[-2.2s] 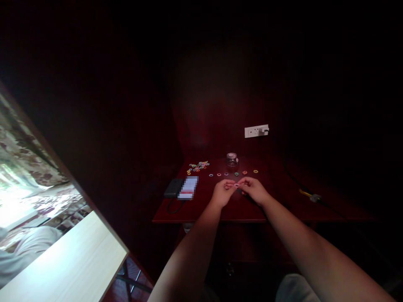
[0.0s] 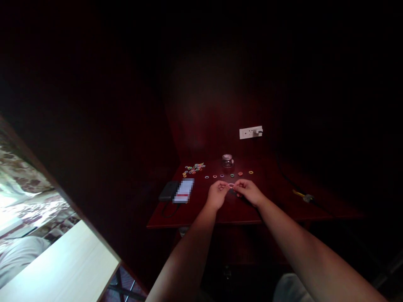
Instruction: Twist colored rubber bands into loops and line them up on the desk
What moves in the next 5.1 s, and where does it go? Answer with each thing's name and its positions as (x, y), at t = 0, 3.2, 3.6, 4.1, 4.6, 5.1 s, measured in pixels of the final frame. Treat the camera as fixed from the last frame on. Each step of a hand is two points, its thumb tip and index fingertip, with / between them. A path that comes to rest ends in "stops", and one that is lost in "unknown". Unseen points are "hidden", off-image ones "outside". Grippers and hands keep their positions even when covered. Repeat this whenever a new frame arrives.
pink rubber band: (230, 185) (215, 176) stops
orange-red rubber band: hidden hidden hidden hidden (194, 173) (225, 181)
left hand: (230, 186)/(229, 186) (200, 172)/(201, 172) unknown

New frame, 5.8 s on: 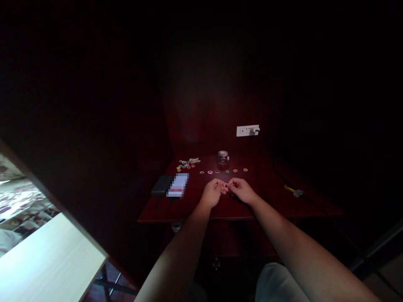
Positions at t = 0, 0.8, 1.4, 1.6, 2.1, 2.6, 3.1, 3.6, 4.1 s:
left hand: (223, 184)/(225, 185) (228, 188)/(226, 187) (231, 192)/(228, 186) (231, 190)/(228, 185) (229, 188)/(228, 185) stops

